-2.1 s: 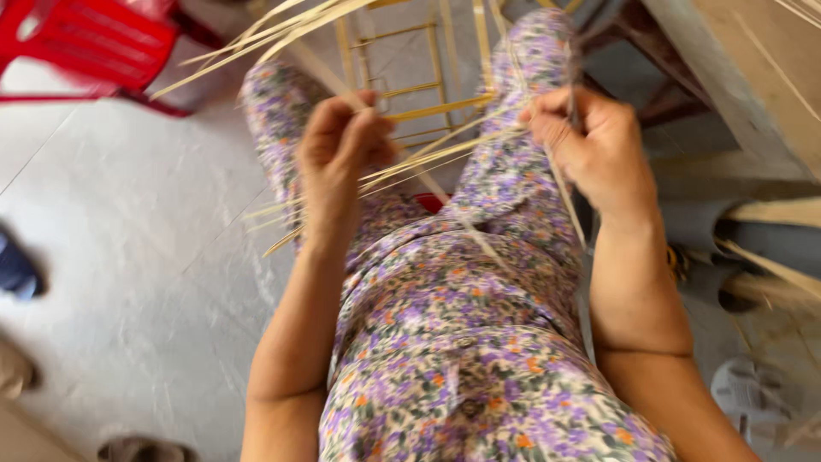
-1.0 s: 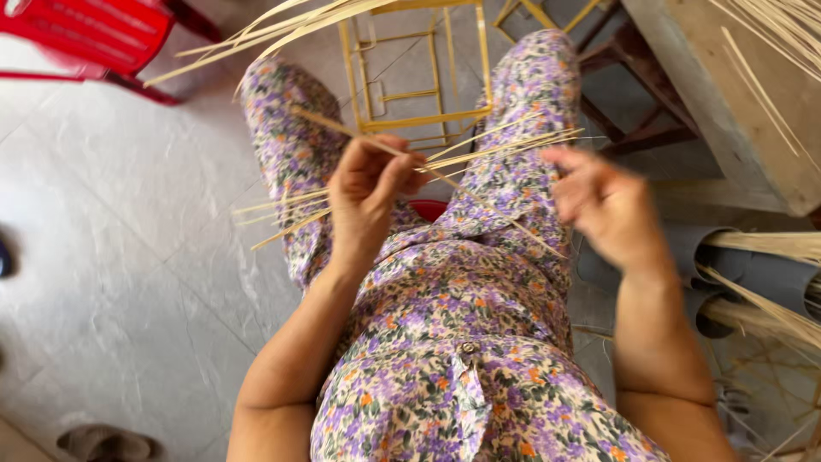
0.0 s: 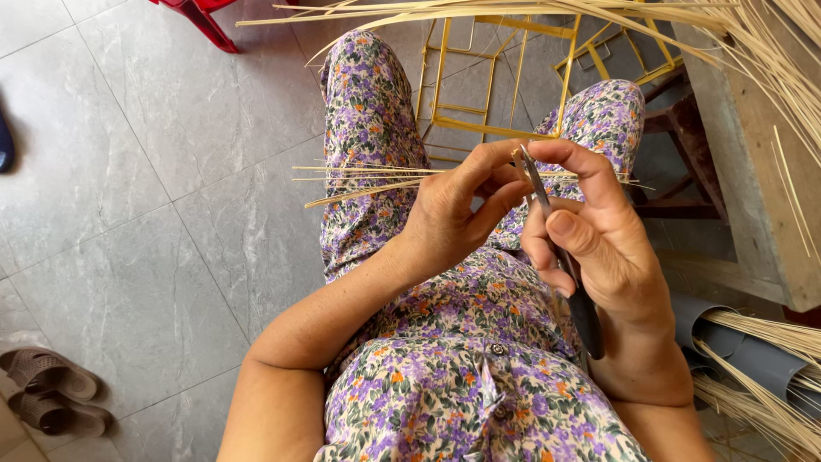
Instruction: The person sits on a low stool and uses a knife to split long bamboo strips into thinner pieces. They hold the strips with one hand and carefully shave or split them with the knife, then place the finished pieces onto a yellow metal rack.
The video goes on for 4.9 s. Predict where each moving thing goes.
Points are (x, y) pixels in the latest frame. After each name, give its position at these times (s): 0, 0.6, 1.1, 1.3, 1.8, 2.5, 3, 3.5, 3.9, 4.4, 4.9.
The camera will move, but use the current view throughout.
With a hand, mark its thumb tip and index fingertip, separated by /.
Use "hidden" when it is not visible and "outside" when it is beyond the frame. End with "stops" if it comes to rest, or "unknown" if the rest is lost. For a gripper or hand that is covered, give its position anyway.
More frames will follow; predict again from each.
black-handled knife: (562, 250) (559, 247) (555, 244) (560, 246) (552, 246) (549, 237) (546, 239) (546, 250) (543, 258) stops
single bamboo strip: (523, 177) (526, 190) (523, 195) (516, 211) (514, 211) (525, 193) (526, 185) (527, 195) (522, 202) (525, 195) (520, 185)
left hand: (523, 188)/(526, 141) (520, 187)/(524, 146) (523, 178)/(526, 141) (519, 177)/(523, 146) (516, 168)/(519, 143) (520, 174)/(531, 149) (524, 175)/(521, 159) (515, 177)/(509, 167) (512, 169)/(499, 166) (512, 166)/(500, 143) (504, 155)/(511, 150)
right hand: (560, 214)/(534, 151) (550, 205)/(532, 152) (544, 198)/(535, 149) (557, 201)/(538, 154) (543, 202)/(536, 153) (552, 187)/(546, 156) (550, 186)/(538, 157) (540, 196)/(538, 169) (531, 194)/(525, 169) (533, 192)/(522, 167) (529, 203)/(519, 173)

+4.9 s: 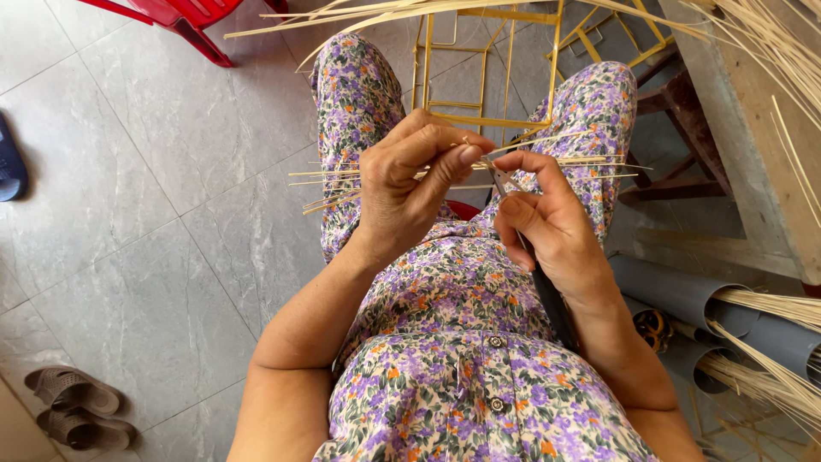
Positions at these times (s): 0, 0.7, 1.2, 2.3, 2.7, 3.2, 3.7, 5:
black-handled knife: (527, 249) (540, 248) (533, 249) (558, 198) (602, 194) (539, 194) (705, 142) (540, 244)
single bamboo strip: (495, 177) (503, 169) (480, 147) (512, 154) (311, 107) (486, 152) (658, 180) (499, 192)
left hand: (474, 149)/(480, 143) (501, 150)/(496, 125) (447, 109)/(447, 115) (472, 198)/(468, 201) (300, 96)/(313, 89) (465, 101)/(469, 92) (262, 88)/(255, 60) (483, 178)/(485, 167)
right hand: (507, 194)/(497, 164) (520, 182)/(509, 159) (504, 193)/(492, 169) (560, 138)/(565, 104) (624, 121)/(611, 109) (503, 175)/(501, 166) (668, 133)/(664, 138) (518, 234)/(522, 208)

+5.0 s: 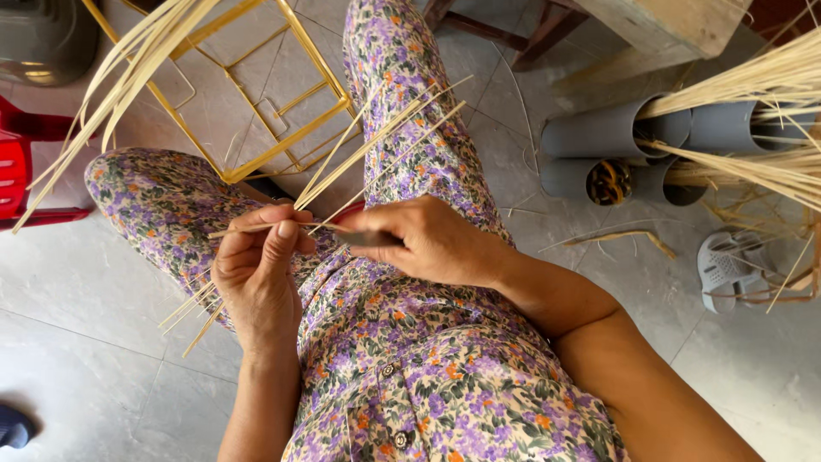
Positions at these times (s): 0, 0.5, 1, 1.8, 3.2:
black-handled knife: (382, 239) (600, 104) (573, 107) (434, 189) (429, 199)
single bamboo strip: (308, 226) (576, 120) hidden hidden hidden
bundle of thin bamboo strips: (314, 195) (314, 195) (330, 202) (337, 219) (45, 200)
left hand: (282, 225)/(281, 211) (240, 228)/(216, 203) (349, 242)/(299, 182) (338, 212)/(336, 210) (71, 250)/(90, 234)
right hand: (355, 246)/(339, 223) (578, 104)/(579, 93) (534, 89)/(527, 82) (412, 164)/(384, 156) (387, 184)/(372, 178)

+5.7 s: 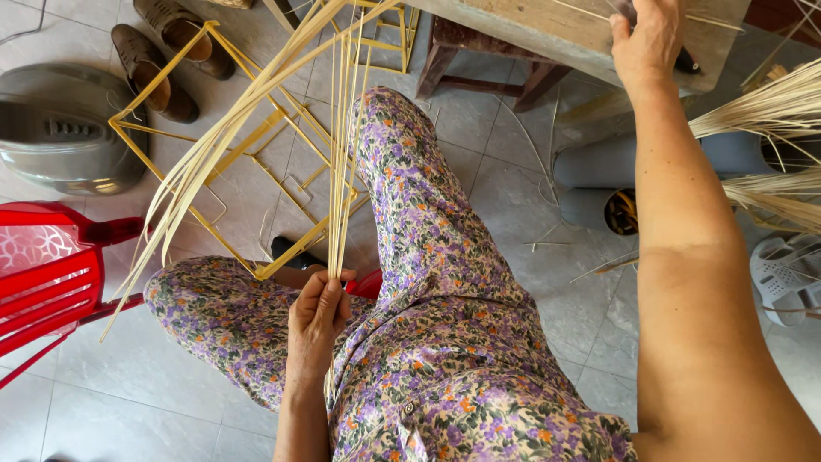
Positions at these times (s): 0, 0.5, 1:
black-handled knife: hidden (632, 39) (489, 158)
bundle of thin bamboo strips: (339, 212) (334, 210) (376, 215)
left hand: (333, 281)/(352, 277) (329, 278)/(348, 277) (361, 261)/(376, 260)

